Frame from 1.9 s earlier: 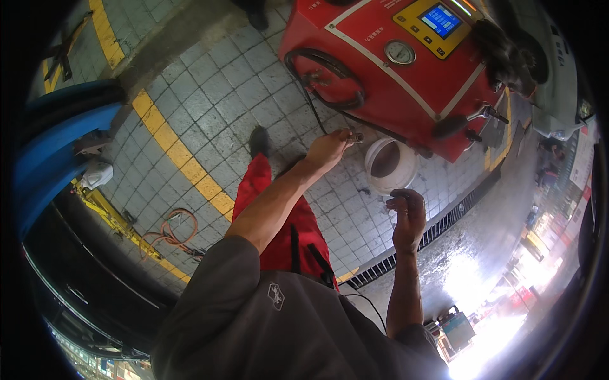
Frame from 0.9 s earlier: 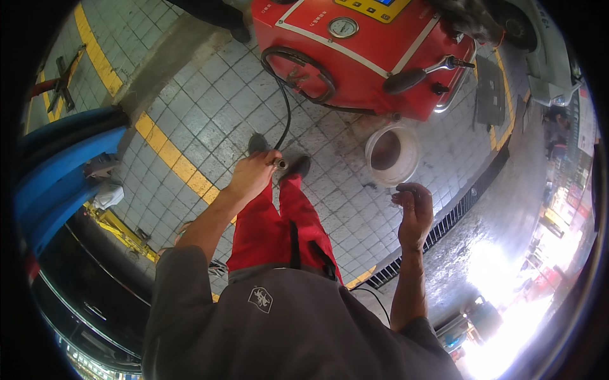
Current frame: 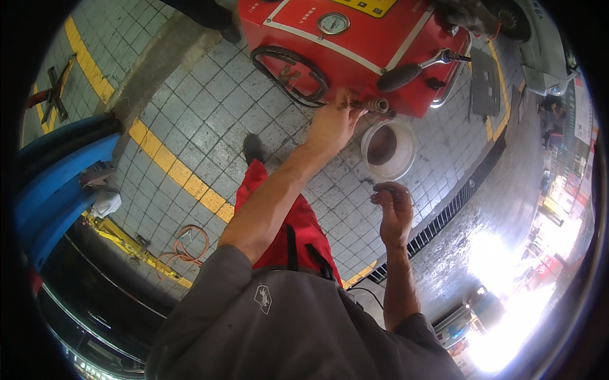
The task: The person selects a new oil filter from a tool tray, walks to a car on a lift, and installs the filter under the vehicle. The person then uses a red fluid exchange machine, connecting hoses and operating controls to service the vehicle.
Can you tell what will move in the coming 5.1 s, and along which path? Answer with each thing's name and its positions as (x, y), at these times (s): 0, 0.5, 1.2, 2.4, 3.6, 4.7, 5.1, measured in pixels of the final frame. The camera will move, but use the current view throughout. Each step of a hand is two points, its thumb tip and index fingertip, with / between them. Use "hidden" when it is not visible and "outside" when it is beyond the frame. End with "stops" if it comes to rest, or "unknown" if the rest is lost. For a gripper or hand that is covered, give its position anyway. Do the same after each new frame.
black hose with metal coupler: (304, 103) (309, 97) (311, 98) (336, 112) (282, 124) (320, 157) (320, 141)
small metal hose adapter: (376, 192) (379, 189) (380, 190) (377, 179) (373, 187) (450, 215) (457, 210)
left hand: (360, 111)/(349, 99) (360, 104)/(350, 88) (356, 105)/(350, 96) (369, 147)/(372, 137) (291, 200)/(283, 193) (427, 221)/(418, 205) (439, 211)/(428, 198)
right hand: (385, 193)/(384, 184) (386, 189)/(385, 182) (388, 190)/(387, 183) (390, 184)/(389, 176) (389, 191)/(388, 183) (459, 222)/(462, 211) (481, 214)/(471, 203)

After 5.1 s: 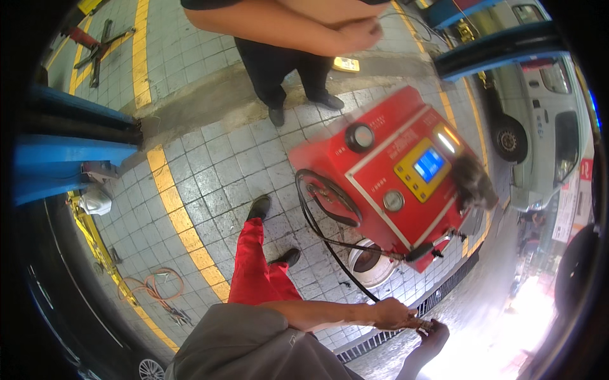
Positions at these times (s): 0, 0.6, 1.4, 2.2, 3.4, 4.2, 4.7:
black hose with metal coupler: (341, 264) (338, 260) (344, 253) (376, 278) (417, 289) (409, 318) (418, 322)
small metal hose adapter: (427, 327) hidden hidden (417, 350) hidden (431, 354) (444, 357)
left hand: (415, 327)/(408, 317) (425, 320)/(419, 316) (414, 337)/(420, 324) (402, 354)/(410, 327) (428, 332)/(445, 330) (386, 314)/(394, 308) (355, 293)/(363, 287)
right hand: (444, 330)/(438, 323) (444, 303)/(446, 296) (433, 340)/(430, 328) (426, 364)/(414, 350) (429, 332)/(421, 316) (434, 354)/(427, 349) (447, 357)/(440, 352)

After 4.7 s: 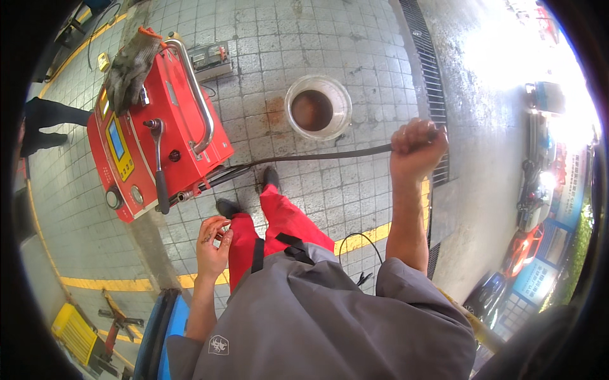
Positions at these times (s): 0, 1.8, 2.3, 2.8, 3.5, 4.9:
black hose with metal coupler: (324, 156) (289, 174) (262, 174) (239, 170) (267, 139) (324, 80)
red fluid exchange machine: (157, 133) (157, 133) (157, 133) (158, 133) (161, 125) (192, 111)
small metal hose adapter: (441, 132) hidden (317, 108) (228, 97) (235, 61) (400, 19)
left hand: (231, 233)/(228, 222) (473, 207)/(476, 178) (109, 212)/(110, 208) (124, 191)/(114, 187) (145, 198)/(129, 195) (216, 182)/(193, 188)
right hand: (445, 126)/(423, 135) (442, 152)/(424, 139) (288, 130)/(284, 125) (219, 124)/(230, 121) (233, 89)/(244, 92) (373, 27)/(366, 23)

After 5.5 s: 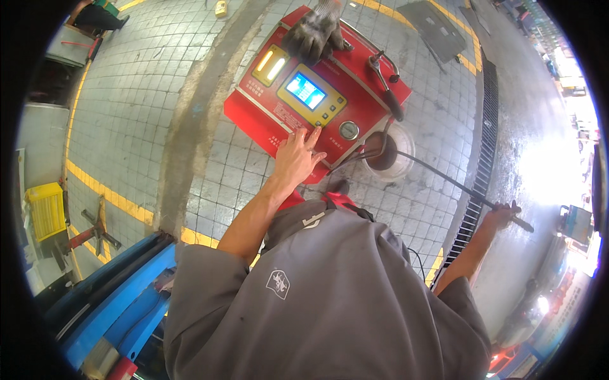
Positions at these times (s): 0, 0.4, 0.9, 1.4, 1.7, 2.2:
black hose with metal coupler: (440, 174) (463, 179) (507, 174) (541, 148) (551, 149) (580, 158)
small metal hose adapter: (526, 226) (549, 240) hidden hidden hidden hidden
left hand: (323, 155)/(317, 128) (317, 146)/(317, 121) (389, 138)/(402, 114) unknown
right hand: (521, 209)/(513, 199) (538, 213)/(533, 207) (591, 200)/(585, 189) unknown

